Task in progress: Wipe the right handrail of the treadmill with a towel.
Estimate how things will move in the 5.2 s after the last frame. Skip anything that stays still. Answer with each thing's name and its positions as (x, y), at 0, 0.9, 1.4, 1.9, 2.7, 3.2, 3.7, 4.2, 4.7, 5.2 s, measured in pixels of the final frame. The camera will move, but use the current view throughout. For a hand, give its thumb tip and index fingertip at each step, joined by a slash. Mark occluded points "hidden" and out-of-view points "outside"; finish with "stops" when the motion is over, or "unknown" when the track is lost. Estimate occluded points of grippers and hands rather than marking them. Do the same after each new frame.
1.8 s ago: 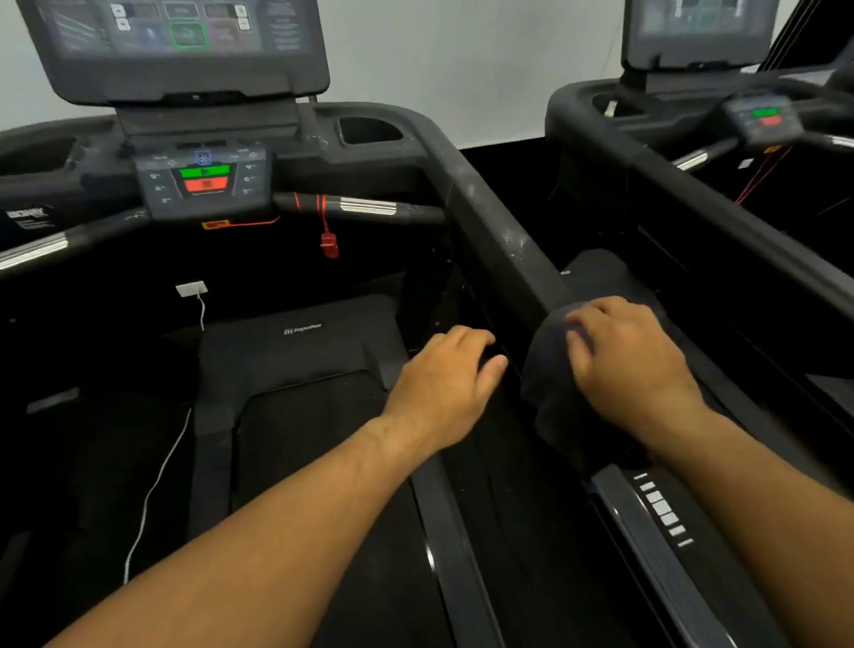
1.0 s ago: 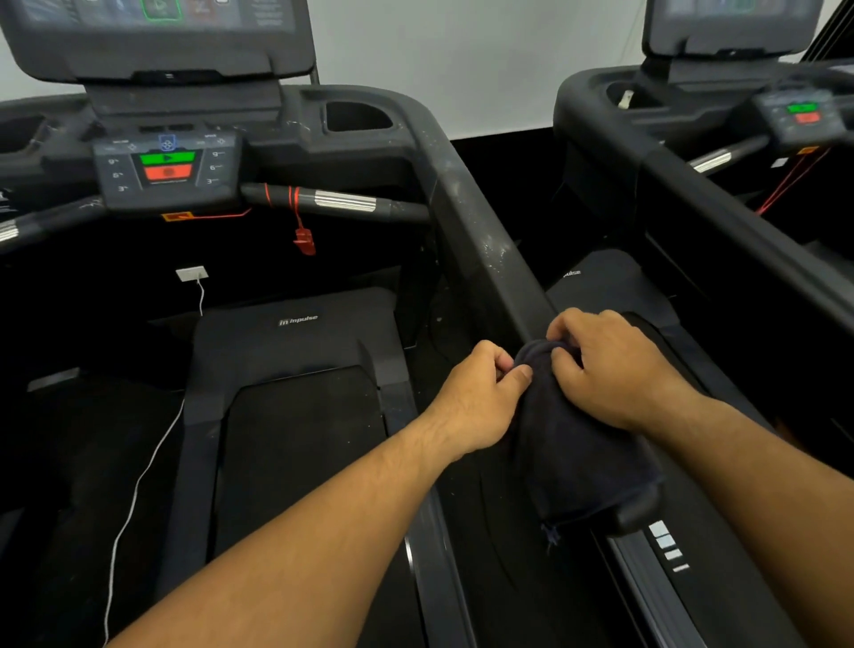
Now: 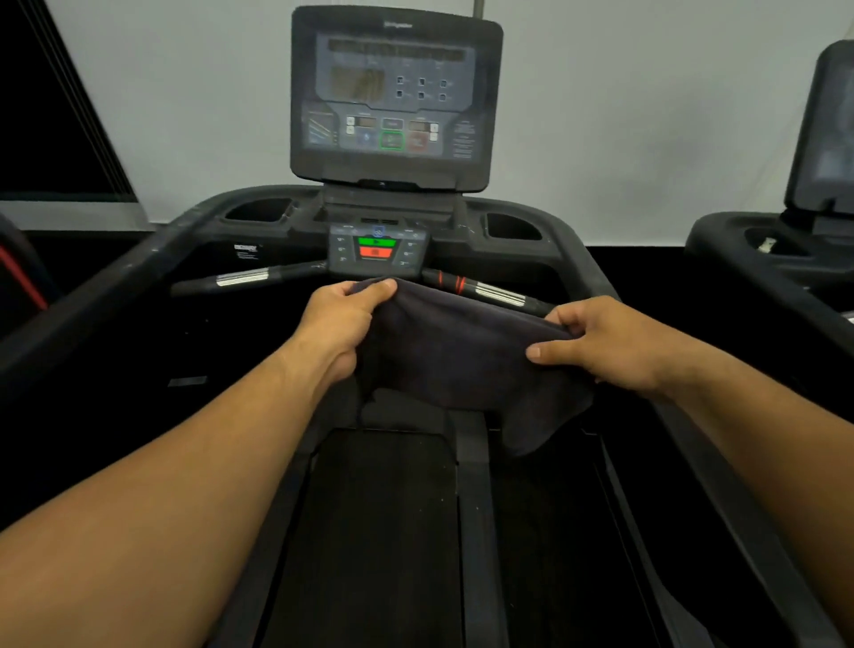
dark grey towel: (467, 358) (362, 319) (397, 301) (396, 304) (426, 291) (589, 304) (652, 382) (637, 369) (661, 381) (615, 328)
left hand: (396, 286)/(394, 289) (372, 267)/(382, 270) (420, 259)/(417, 249) (407, 262)/(418, 261) (402, 238)/(409, 240) (556, 260)/(565, 262) (600, 339)/(601, 343) (601, 366)/(599, 378) (593, 352)/(589, 367) (582, 335)/(576, 336)
right hand: (524, 354)/(535, 355) (401, 283)/(384, 268) (431, 254)/(409, 243) (430, 297)/(413, 267) (430, 273)/(447, 274) (601, 290)/(587, 291) (652, 409)/(647, 371) (634, 394)/(620, 349) (638, 410)/(631, 359) (608, 355)/(604, 314)

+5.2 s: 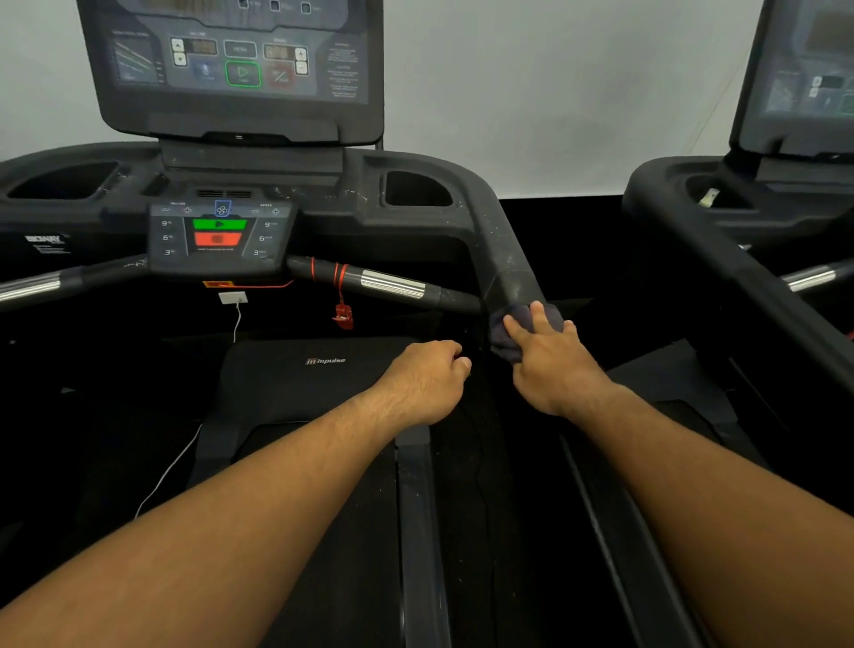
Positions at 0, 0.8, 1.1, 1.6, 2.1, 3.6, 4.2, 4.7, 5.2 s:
dark grey towel: (520, 329) (517, 298) (516, 288) (509, 280) (518, 294) (524, 296) (515, 288) (439, 273) (427, 275)
left hand: (468, 353)/(468, 348) (463, 307)/(463, 307) (448, 295)/(447, 289) (428, 301)/(430, 277) (415, 297)/(409, 282) (417, 295)/(412, 280) (416, 295)/(410, 281) (399, 291)/(396, 281) (396, 291)/(397, 276)
right hand: (513, 364)/(509, 308) (504, 329)/(498, 280) (506, 323)/(501, 275) (501, 305)/(502, 261) (498, 314)/(497, 269) (501, 326)/(492, 276) (491, 310)/(480, 272) (431, 297)/(439, 258) (422, 272)/(429, 281)

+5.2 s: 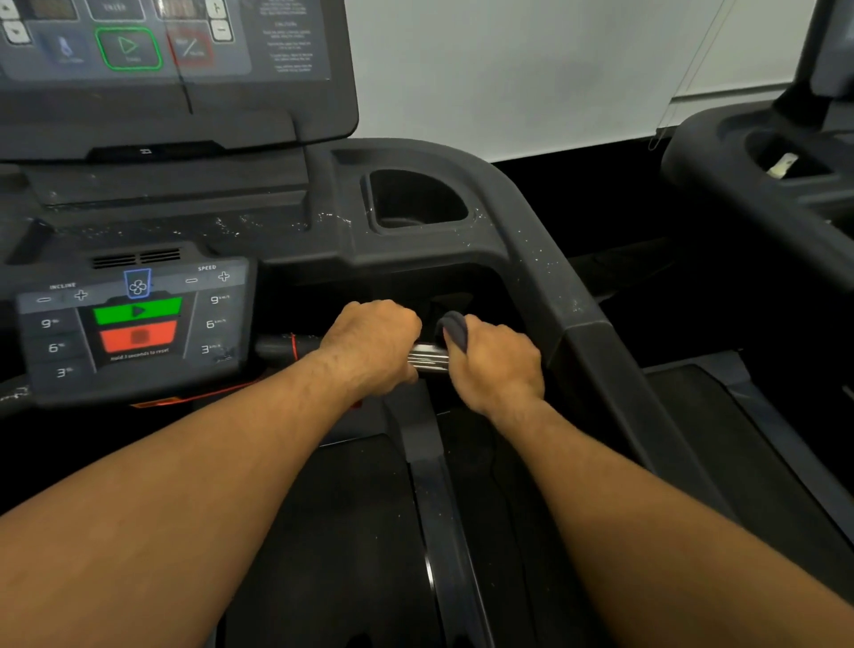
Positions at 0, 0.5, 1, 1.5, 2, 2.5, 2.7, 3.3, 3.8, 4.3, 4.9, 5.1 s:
dark grey towel: (456, 333) (453, 339) (395, 345) (455, 349) (377, 338) (305, 339) (367, 335) (351, 335) (403, 343) (432, 318) (432, 324) (435, 330)
left hand: (419, 365)/(416, 340) (391, 370)/(389, 317) (344, 376)/(340, 299) (362, 384)/(353, 308) (308, 353)/(310, 282) (242, 321)/(253, 271) (242, 318)/(256, 273) (229, 309)/(258, 267) (300, 318)/(318, 296) (382, 359)/(371, 345) (391, 358)/(382, 341) (390, 358)/(381, 339)
right hand: (450, 332)/(459, 338) (445, 339)/(445, 338) (384, 348)/(398, 330) (447, 382)/(450, 340) (345, 368)/(358, 337) (289, 355)/(286, 320) (339, 331)/(357, 334) (330, 339)/(347, 336) (390, 341)/(403, 338) (422, 313)/(433, 337) (423, 316)/(437, 350) (426, 326)/(436, 346)

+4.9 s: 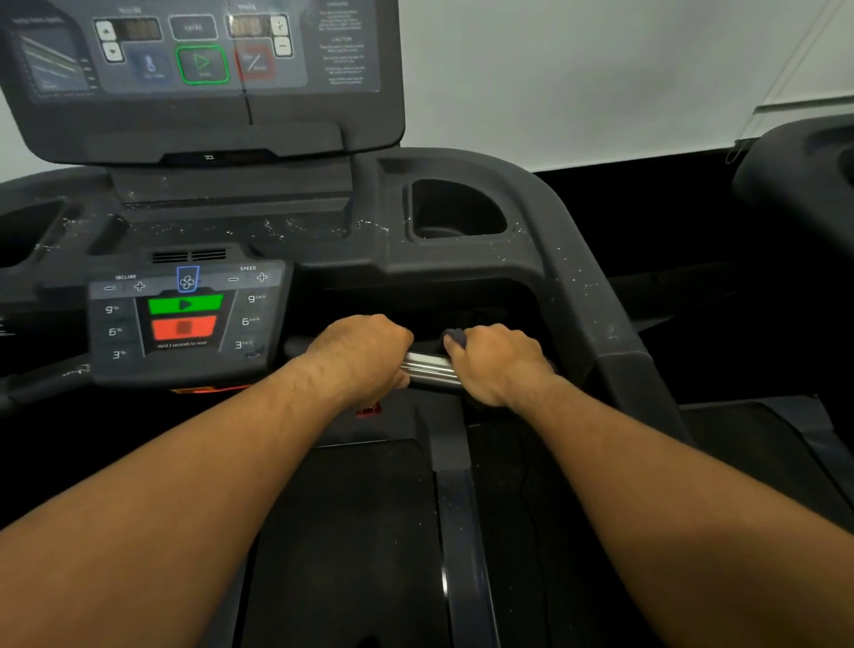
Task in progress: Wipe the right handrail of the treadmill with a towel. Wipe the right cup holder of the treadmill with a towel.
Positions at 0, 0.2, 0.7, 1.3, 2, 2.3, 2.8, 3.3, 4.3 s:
dark grey towel: (458, 338) (460, 345) (457, 356) (454, 333) (548, 303) (625, 256) (597, 320) (556, 243) (531, 215)
left hand: (412, 370)/(406, 351) (411, 369)/(405, 349) (413, 371)/(405, 356) (448, 330)/(464, 297) (543, 277)/(538, 281) (579, 274)/(606, 255) (496, 278)/(501, 267) (470, 260)/(455, 252) (443, 303)/(442, 287)
right hand: (448, 330)/(462, 365) (450, 340)/(461, 361) (449, 357)/(458, 354) (434, 296)/(452, 304) (582, 260)/(568, 245) (654, 281)/(644, 262) (530, 364)/(587, 281) (533, 258)/(565, 215) (515, 221)/(516, 210)

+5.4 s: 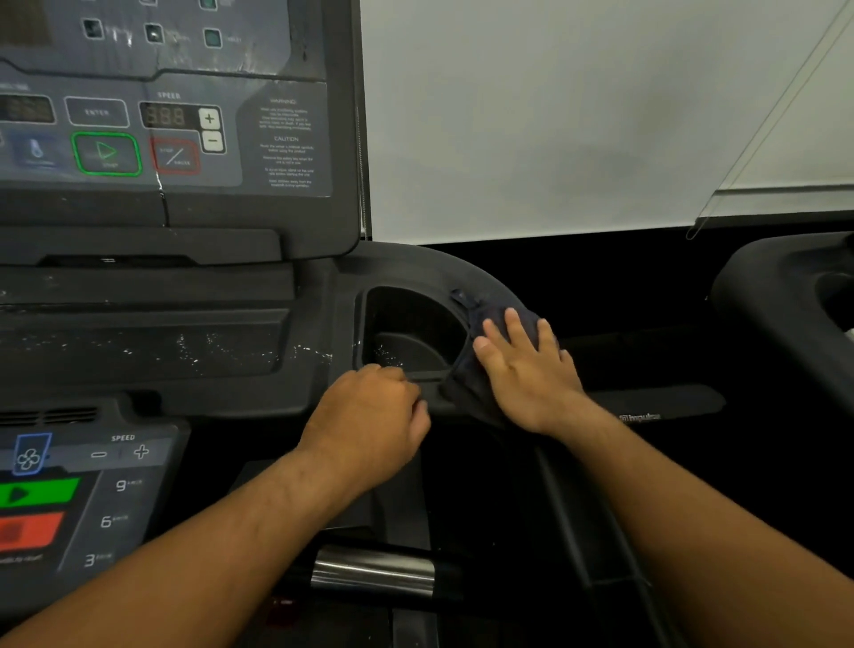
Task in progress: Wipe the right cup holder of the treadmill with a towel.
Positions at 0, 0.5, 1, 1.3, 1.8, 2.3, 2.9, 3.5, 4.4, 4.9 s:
dark grey towel: (487, 354) (491, 345) (440, 371) (431, 360) (427, 378) (443, 384) (383, 329) (478, 343) (433, 306) (451, 315)
left hand: (433, 393)/(425, 396) (581, 393)/(564, 341) (428, 414)/(422, 368) (466, 367)/(444, 370) (438, 415)/(423, 369) (455, 374)/(439, 371) (412, 290)/(415, 300) (472, 330)/(480, 351) (402, 252)/(448, 276) (421, 320)/(446, 319)
right hand: (495, 333)/(497, 308) (594, 409)/(587, 392) (503, 379)/(499, 348) (490, 353)/(484, 328) (479, 357)/(470, 337) (489, 332)/(482, 311) (490, 325)/(481, 309) (503, 322)/(492, 304) (494, 324)/(493, 303) (496, 327)/(493, 303)

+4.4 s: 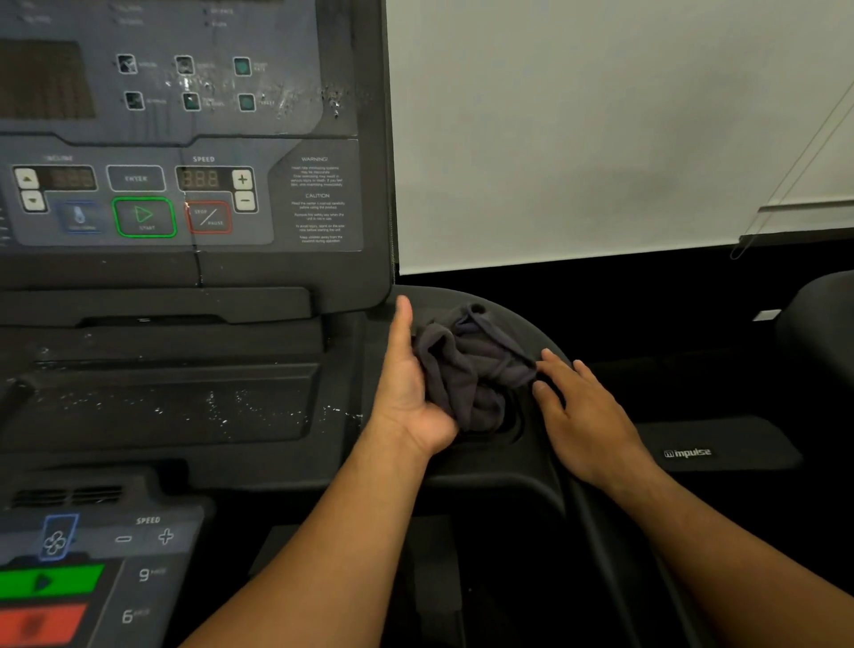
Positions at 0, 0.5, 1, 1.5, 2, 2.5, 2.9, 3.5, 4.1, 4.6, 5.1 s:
dark grey towel: (470, 366) (488, 371) (413, 269) (419, 371) hidden hidden hidden (411, 386) hidden hidden hidden
left hand: (437, 310)/(485, 332) (456, 377)/(482, 374) (403, 297)/(408, 279) (465, 414)/(457, 418) (476, 428)/(477, 436) (477, 415)/(477, 424) (498, 417)/(503, 424) (456, 408)/(450, 409) (488, 417)/(491, 432) (420, 409)/(416, 412) (447, 407)/(445, 413)
right hand: (536, 382)/(533, 355) (538, 386)/(534, 356) (536, 386)/(534, 355) (539, 388)/(535, 353) (552, 386)/(534, 352) (552, 385)/(533, 354) (549, 385)/(532, 353) (550, 387)/(533, 352) stops

